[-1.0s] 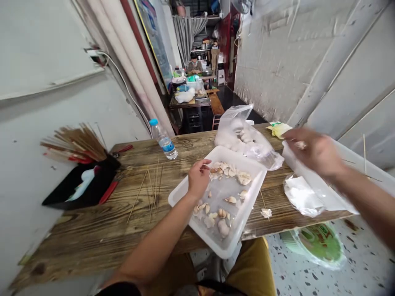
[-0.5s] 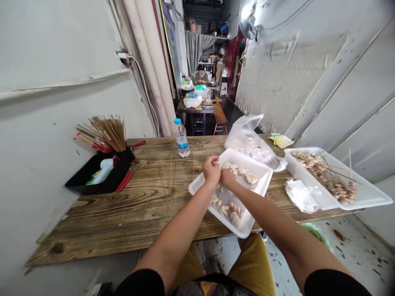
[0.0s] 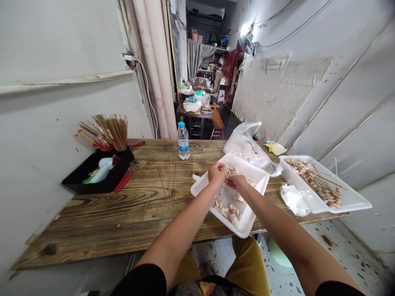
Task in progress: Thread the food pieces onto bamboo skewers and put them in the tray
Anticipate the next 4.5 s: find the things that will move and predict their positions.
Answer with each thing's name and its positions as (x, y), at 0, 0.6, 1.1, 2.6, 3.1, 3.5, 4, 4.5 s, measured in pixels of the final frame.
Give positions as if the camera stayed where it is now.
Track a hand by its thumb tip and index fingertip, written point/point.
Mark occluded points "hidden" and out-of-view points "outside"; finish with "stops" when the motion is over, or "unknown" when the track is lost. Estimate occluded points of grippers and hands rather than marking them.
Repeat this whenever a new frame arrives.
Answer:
bamboo skewer with food pieces: (227, 174) (227, 169) (226, 164) (227, 165) (224, 169) (225, 169) (235, 164) (244, 162)
left hand: (222, 169)/(226, 166) (229, 161)/(228, 163) (228, 160)/(226, 164) (226, 156)/(226, 160) (217, 152)/(218, 156) (221, 153)/(221, 158) (229, 160)/(229, 160) (240, 196)/(238, 194)

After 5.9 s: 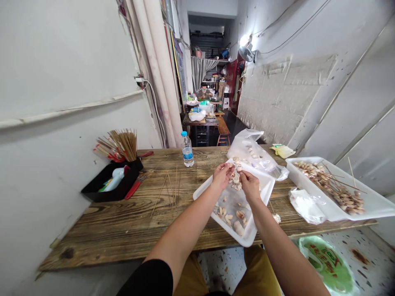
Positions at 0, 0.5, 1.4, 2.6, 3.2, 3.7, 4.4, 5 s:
bamboo skewer with food pieces: (238, 168) (234, 171) (228, 174) (229, 174) (244, 166) (253, 167) (251, 168) (246, 168)
left hand: (231, 163)/(227, 164) (225, 161)/(225, 159) (220, 156)/(222, 160) (224, 156)/(222, 163) (237, 171)/(236, 173) (238, 220)/(238, 216) (223, 218)/(226, 215) unknown
right hand: (240, 172)/(237, 174) (237, 176)/(234, 177) (232, 180)/(229, 186) (233, 180)/(232, 188) (246, 173)/(240, 175) (252, 174)/(250, 172) (250, 174)/(248, 173) (245, 174)/(244, 174)

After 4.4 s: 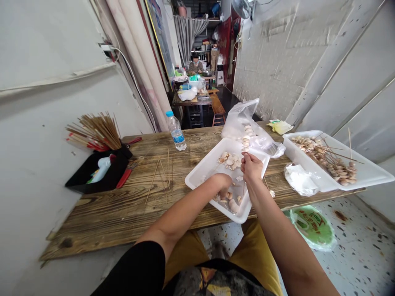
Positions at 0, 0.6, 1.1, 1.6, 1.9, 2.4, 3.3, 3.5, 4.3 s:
bamboo skewer with food pieces: (246, 146) (240, 148) (236, 148) (224, 149) (221, 150) (220, 151) (222, 150) (222, 148) (221, 152)
right hand: (245, 153)/(242, 152) (240, 154)/(238, 153) (237, 154)/(234, 155) (227, 157)/(225, 160) (224, 160)/(223, 162) (224, 160)/(222, 162) (226, 158)/(224, 164) stops

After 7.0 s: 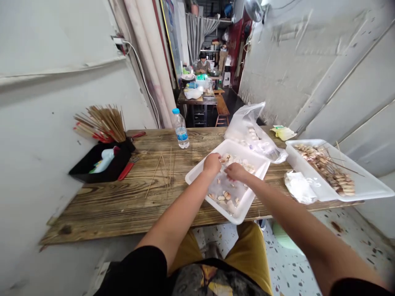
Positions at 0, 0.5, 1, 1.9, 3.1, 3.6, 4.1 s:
bamboo skewer with food pieces: (225, 166) (226, 161) (223, 154) (228, 151) (225, 155) (227, 153) (224, 157)
left hand: (217, 161)/(222, 158) (217, 156)/(222, 152) (222, 148)/(227, 152) (225, 144)/(229, 148) (220, 140)/(225, 146) (227, 144)/(229, 149) (219, 139)/(222, 144)
right hand: (225, 171)/(226, 175) (227, 168)/(226, 166) (222, 166)/(224, 169) (227, 163)/(225, 167) (223, 166)/(221, 168) unknown

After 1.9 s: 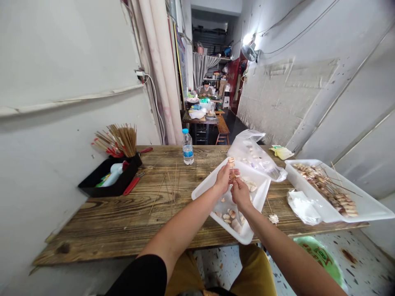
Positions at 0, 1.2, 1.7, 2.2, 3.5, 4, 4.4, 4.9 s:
bamboo skewer with food pieces: (232, 169) (229, 172) (232, 170) (229, 174) hidden (251, 175) (248, 176) (240, 181)
left hand: (229, 162)/(233, 166) (225, 158)/(229, 164) (231, 162)/(233, 166) (224, 157)/(227, 162) (227, 165)/(231, 168) (232, 218)/(234, 212) (240, 191)/(237, 189) (233, 169)/(231, 170)

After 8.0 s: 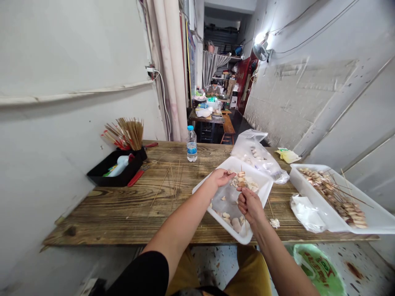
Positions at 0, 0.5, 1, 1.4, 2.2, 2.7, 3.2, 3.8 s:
bamboo skewer with food pieces: (241, 181) (239, 181) (235, 182) stops
right hand: (240, 186)/(239, 189) (239, 187)/(238, 189) (235, 189)/(235, 192) (235, 189)/(234, 192) (232, 189)/(233, 193) stops

